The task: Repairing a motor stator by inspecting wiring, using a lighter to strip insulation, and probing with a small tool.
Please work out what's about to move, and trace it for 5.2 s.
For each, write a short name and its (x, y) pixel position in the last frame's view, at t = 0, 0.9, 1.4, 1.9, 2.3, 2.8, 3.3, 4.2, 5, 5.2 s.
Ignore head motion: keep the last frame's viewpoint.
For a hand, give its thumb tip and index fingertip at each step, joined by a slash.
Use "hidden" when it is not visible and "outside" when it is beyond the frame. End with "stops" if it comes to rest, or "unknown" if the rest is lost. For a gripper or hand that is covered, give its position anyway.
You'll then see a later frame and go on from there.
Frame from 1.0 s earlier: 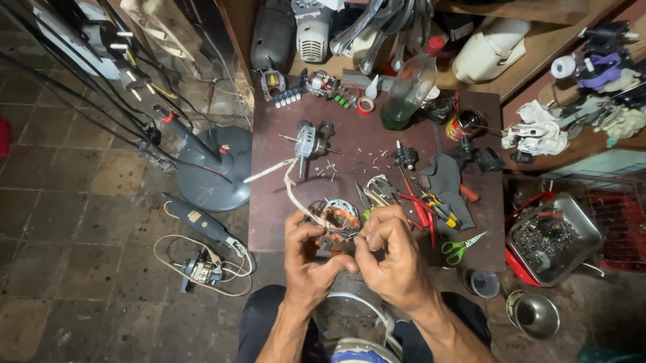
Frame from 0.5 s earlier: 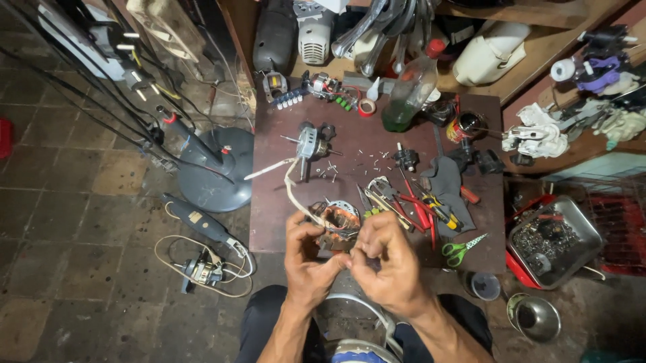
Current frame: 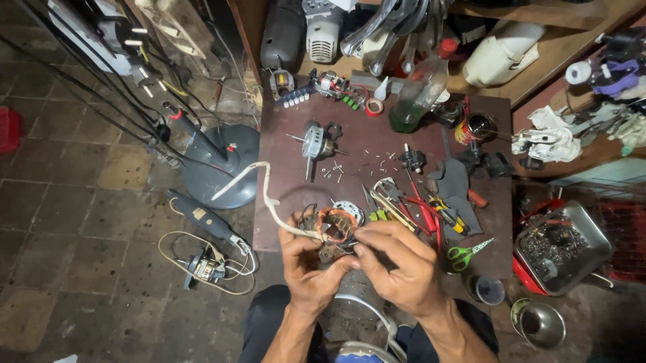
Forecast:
copper-wound motor stator with white cable: (336, 232) (346, 240) (343, 242) (340, 242) (331, 227) (320, 226) (320, 224) (328, 222) (331, 221) (334, 226)
left hand: (356, 262)/(318, 245) (360, 274)/(335, 230) (357, 275)/(332, 233) (350, 271)/(328, 233) (336, 247)/(311, 227) (319, 244)/(297, 222) (315, 237)/(299, 223) (321, 236)/(306, 218) (322, 237)/(307, 220) (324, 241)/(311, 222)
right hand: (361, 247)/(358, 235) (371, 239)/(370, 242) (369, 239)/(366, 241) (363, 241)/(359, 238) (381, 224)/(376, 216) (364, 233)/(361, 225) (355, 240)/(351, 232) (358, 236)/(351, 232) (340, 258)/(358, 206) (336, 259)/(356, 208)

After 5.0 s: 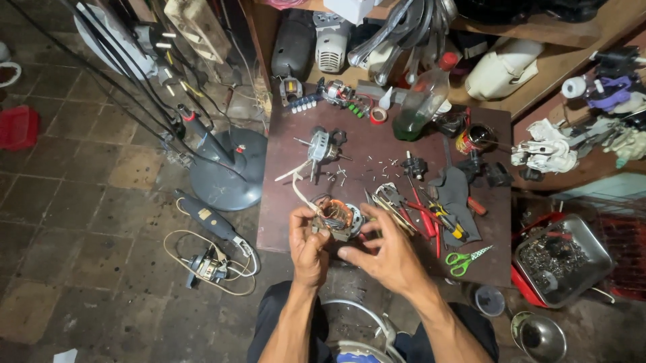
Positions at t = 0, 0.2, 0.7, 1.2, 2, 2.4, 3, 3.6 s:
copper-wound motor stator with white cable: (335, 219) (338, 223) (343, 227) (340, 228) (350, 243) (340, 236) (327, 218) (328, 218)
left hand: (326, 234)/(312, 216) (328, 237)/(315, 219) (333, 245)/(324, 224) (326, 244)/(314, 209) (338, 254)/(335, 215) (324, 248)/(318, 210) (319, 235)/(300, 201) (324, 239)/(301, 201)
right hand: (342, 252)/(361, 205) (339, 253)/(359, 207) (341, 251)/(351, 213) (355, 250)/(358, 207) (363, 251)/(364, 254) (391, 211)/(392, 216) (342, 257)/(365, 192) (342, 243)/(351, 189)

